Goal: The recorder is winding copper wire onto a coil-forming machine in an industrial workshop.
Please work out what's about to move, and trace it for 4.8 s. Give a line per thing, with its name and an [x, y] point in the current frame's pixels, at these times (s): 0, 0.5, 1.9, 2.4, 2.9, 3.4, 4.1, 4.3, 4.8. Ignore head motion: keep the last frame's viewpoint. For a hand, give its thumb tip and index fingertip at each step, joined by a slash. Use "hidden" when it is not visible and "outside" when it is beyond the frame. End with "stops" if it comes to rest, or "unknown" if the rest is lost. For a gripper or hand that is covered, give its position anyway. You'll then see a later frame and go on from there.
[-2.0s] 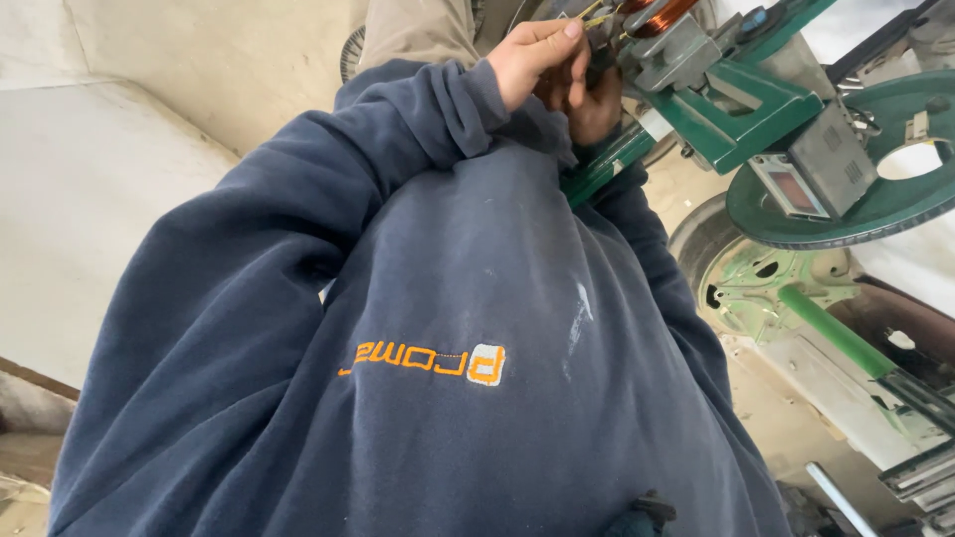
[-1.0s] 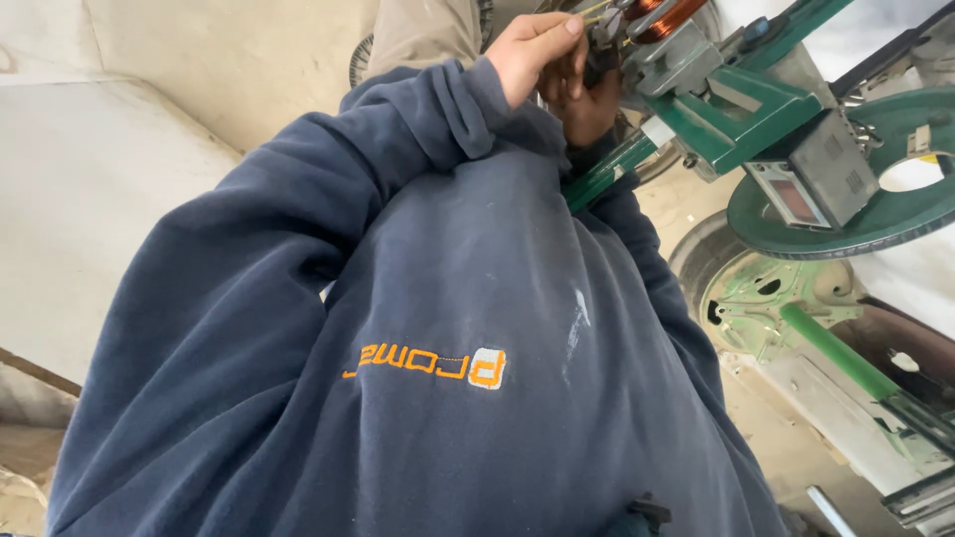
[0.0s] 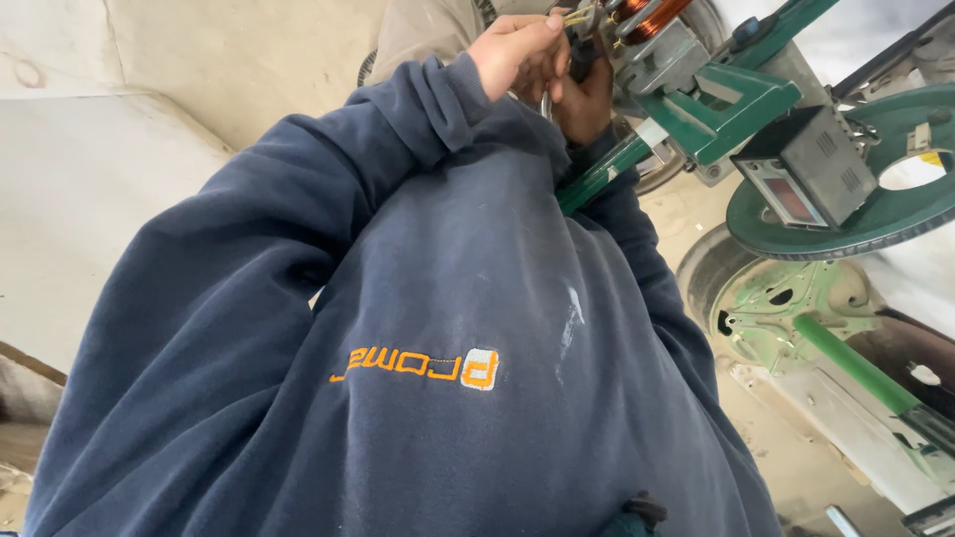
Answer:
dark blue-handled cutting pliers: [582, 45] [558, 47] [523, 331] [517, 331] hidden hidden hidden [528, 340] [528, 340]
bent steel wrench: hidden hidden hidden hidden hidden [667, 122] [596, 262] [551, 302] [545, 320]
green rotating coil former with copper coils: [676, 67] [676, 67] [676, 67] [676, 67] [615, 83] [604, 52] [608, 51] [605, 55] [629, 55]
short yellow wire tie: [575, 18] [545, 53] hidden hidden hidden hidden hidden hidden hidden
left hand: [557, 12]/[559, 66] [525, 43]/[527, 89] unknown
right hand: [552, 63]/[560, 32] [538, 80]/[536, 55] [514, 331]/[529, 332] [508, 334]/[527, 340] [582, 249]/[589, 249] [688, 125]/[659, 129] [565, 283]/[557, 286] [542, 319]/[536, 321] [547, 327]/[554, 337]

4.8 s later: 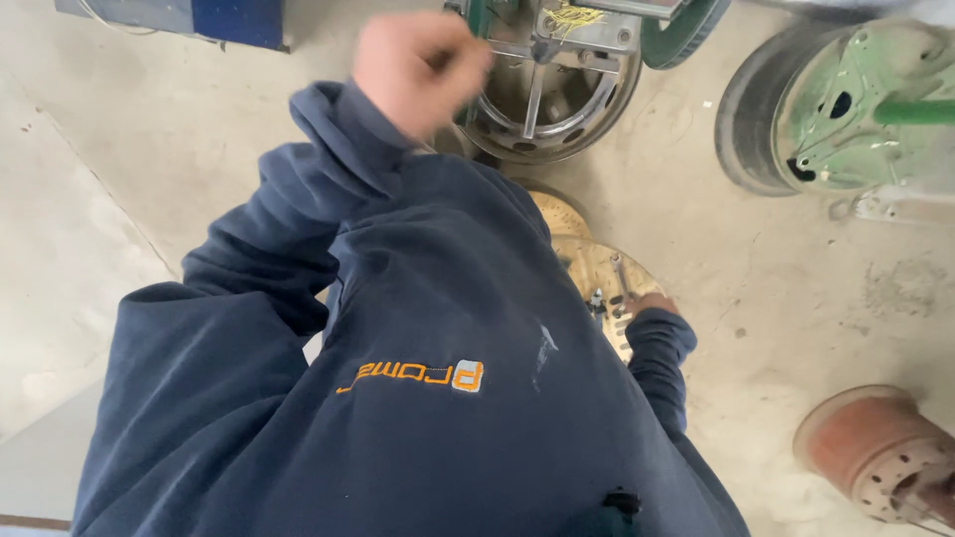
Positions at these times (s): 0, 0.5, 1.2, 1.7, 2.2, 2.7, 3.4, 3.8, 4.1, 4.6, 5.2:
green rotating coil former with copper coils: [477, 18] [477, 18] [477, 18] [477, 18] [477, 18] [477, 18] outside outside outside outside outside
loose strand of copper wire: hidden hidden [454, 53] [406, 56] [334, 62] [334, 40] [334, 12] outside outside outside outside
left hand: [483, 57]/[465, 71] [514, 153]/[494, 160] [449, 76]/[452, 73] [366, 53]/[374, 27] [296, 21]/[315, 28] [299, 42]/[321, 45] outside outside outside outside outside
right hand: [621, 288]/[635, 293] [509, 77]/[494, 84] [482, 192]/[474, 189] [347, 231]/[350, 224] unknown

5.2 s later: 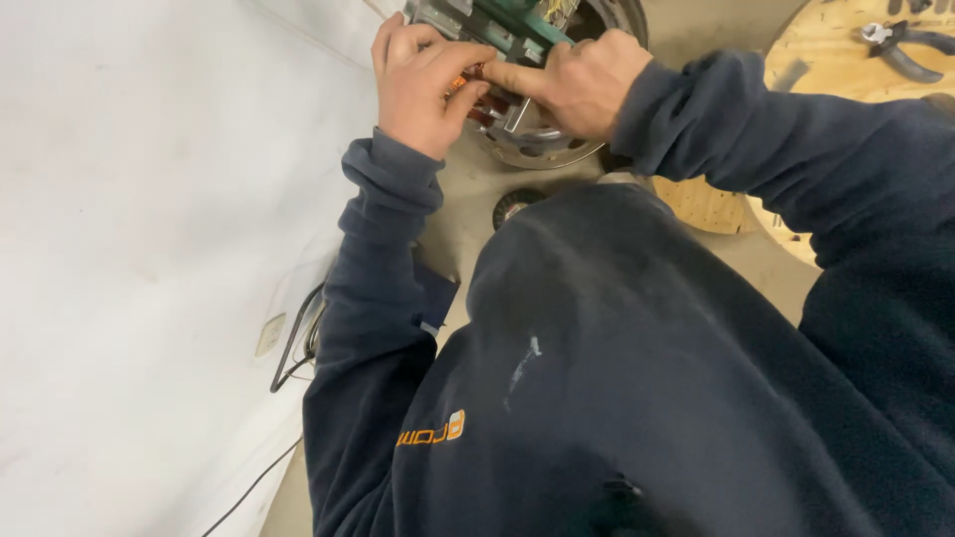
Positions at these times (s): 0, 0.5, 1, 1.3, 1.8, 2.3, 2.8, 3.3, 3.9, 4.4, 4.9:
green rotating coil former with copper coils: [485, 33] [488, 26] [492, 33] [491, 29] [506, 34] [482, 61] [488, 34] [506, 24] [516, 18] stops
loose strand of copper wire: [469, 75] [474, 69] hidden hidden hidden hidden hidden [443, 156] [460, 197] [369, 82] [447, 114]
left hand: [480, 83]/[486, 51] [481, 80]/[488, 54] [473, 76]/[466, 36] [466, 57]/[453, 28] [465, 56]/[462, 51] [415, 135]/[389, 108] [487, 97]/[475, 62] [431, 192]/[432, 181] [459, 235]/[467, 228] [356, 102]/[347, 95] [433, 139]/[442, 132]
right hand: [536, 109]/[482, 56] [543, 104]/[486, 64] [574, 87]/[543, 57] [574, 86]/[562, 65] outside [548, 30]/[553, 30] [548, 12]/outside [572, 49]/[548, 1] [592, 66]/[561, 38] stops

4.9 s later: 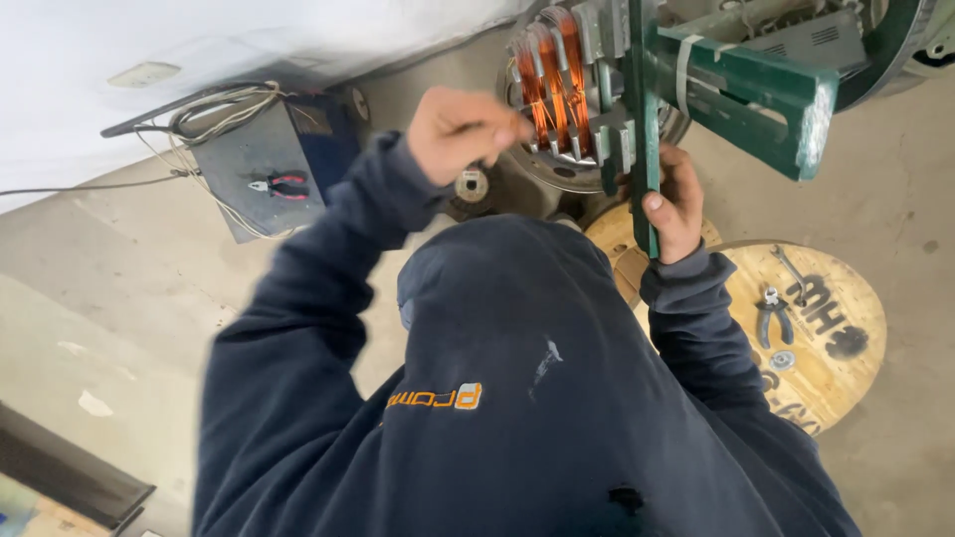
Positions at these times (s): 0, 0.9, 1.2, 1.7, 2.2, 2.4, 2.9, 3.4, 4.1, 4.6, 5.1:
bent steel wrench: [791, 268] [791, 268] [791, 268] [791, 268] hidden hidden hidden hidden [688, 266] [699, 201] [702, 155]
green rotating coil former with copper coils: [639, 82] [629, 84] [623, 98] [618, 92] [594, 65] [583, 69] [545, 35] [549, 71] [606, 67] [614, 89] [585, 86]
left hand: [503, 137]/[514, 138] [529, 157]/[535, 148] [527, 149]/[559, 127] [531, 153]/[552, 134] [536, 143]/[520, 135] [539, 151]/[519, 128] [495, 111]/[483, 90] [512, 147]/[491, 110] [536, 144]/[543, 96] [571, 148]/[567, 119] [561, 173]/[548, 141]
right hand: [652, 198]/[648, 146] [656, 198]/[647, 149] [658, 198]/[653, 150] [660, 199]/[664, 147] [665, 199]/[667, 159] [708, 246]/[714, 234] [786, 328]/[787, 337] [799, 287]/[806, 296] [680, 287]/[683, 284] [706, 221]/[686, 220] [725, 179]/[689, 158]

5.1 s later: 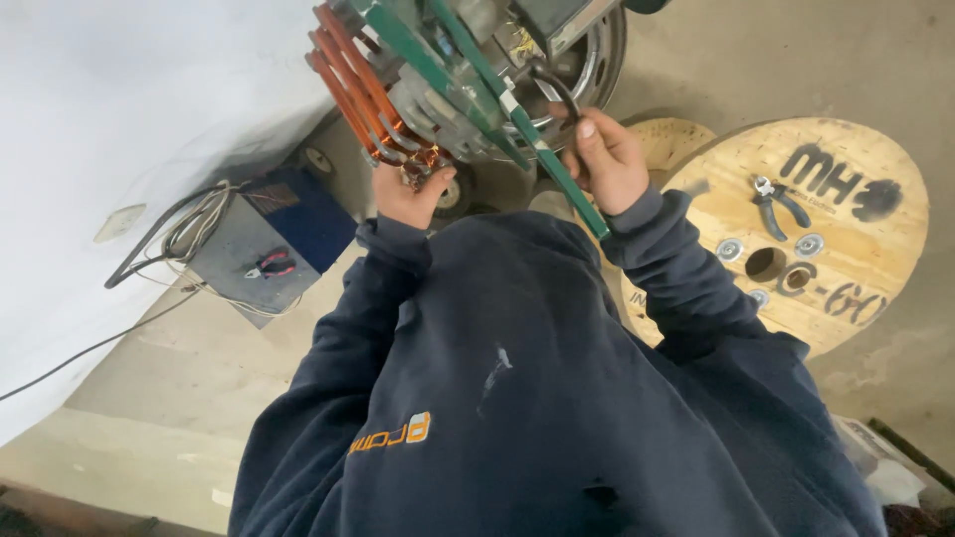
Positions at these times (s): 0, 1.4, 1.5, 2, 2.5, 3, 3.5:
bent steel wrench: [566, 104] hidden hidden [536, 84] [535, 93] hidden hidden
green rotating coil former with copper coils: [440, 82] [431, 63] [444, 66] [457, 91] [452, 88] [462, 72] [492, 54]
left hand: [454, 174]/[429, 149] [544, 171]/[526, 162] [548, 173]/[527, 165] [546, 175]/[524, 161] [542, 175]/[520, 163] [541, 169]/[525, 143] [366, 108]/[400, 84]
right hand: [584, 125]/[551, 114] [504, 56]/[494, 47] [509, 51]/[499, 36] [540, 107]/[535, 103] [535, 118]/[531, 112] [529, 85]/[527, 65] [589, 193]/[597, 187]

